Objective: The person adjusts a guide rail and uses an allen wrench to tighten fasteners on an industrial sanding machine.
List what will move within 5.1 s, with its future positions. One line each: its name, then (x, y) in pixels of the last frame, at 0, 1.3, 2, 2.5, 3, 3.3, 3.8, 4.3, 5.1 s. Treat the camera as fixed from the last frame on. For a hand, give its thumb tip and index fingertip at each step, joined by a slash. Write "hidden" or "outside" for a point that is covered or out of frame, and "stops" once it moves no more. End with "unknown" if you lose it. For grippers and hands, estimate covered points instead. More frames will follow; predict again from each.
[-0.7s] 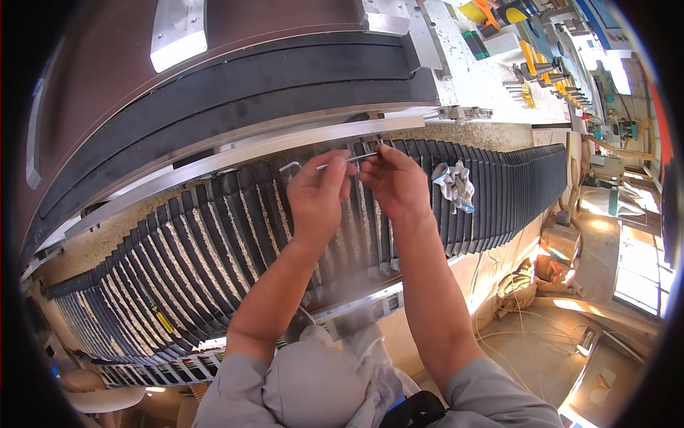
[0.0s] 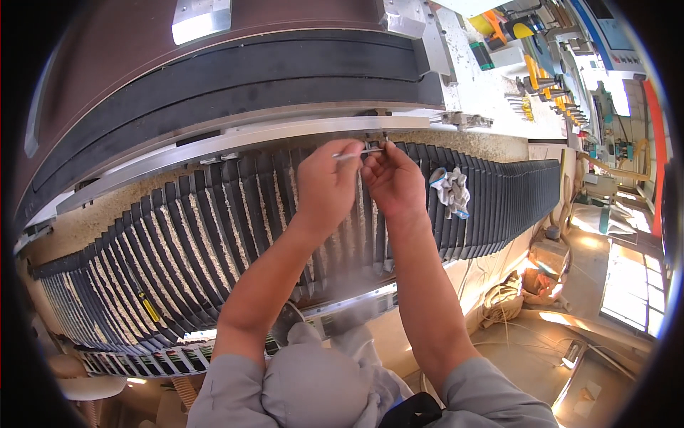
long silver allen wrench: (359, 153) (407, 229) (459, 235) hidden hidden hidden hidden hidden hidden
silver L-shaped allen wrench: hidden hidden hidden (167, 274) (196, 264) (181, 280) (187, 333) (187, 293) (190, 298)
crumpled white and blue work gloves: (451, 192) (451, 192) (463, 195) (601, 91) hidden hidden hidden hidden hidden
yellow and black utility knife: (150, 307) (140, 311) (169, 314) (209, 302) (210, 285) (202, 308) (209, 367) (204, 323) (205, 332)
black accordion bellows cover: (347, 223) (347, 223) (347, 223) (347, 223) (347, 223) (341, 258) (348, 330) (322, 288) (328, 286)
left hand: (357, 146)/(360, 146) (150, 311)/(141, 310) (146, 303)/(158, 307) (197, 273)/(198, 284) (207, 279)/(201, 283) (195, 288)/(190, 296) (200, 336)/(192, 341) (199, 302)/(193, 302) (199, 304)/(195, 307)
right hand: (392, 144)/(383, 146) (416, 184)/(415, 187) (470, 189)/(469, 194) (601, 102)/(596, 111) (384, 220)/(398, 220) (391, 213)/(398, 213) (406, 241)/(411, 238) (397, 236)/(400, 233) (420, 257)/(424, 259)

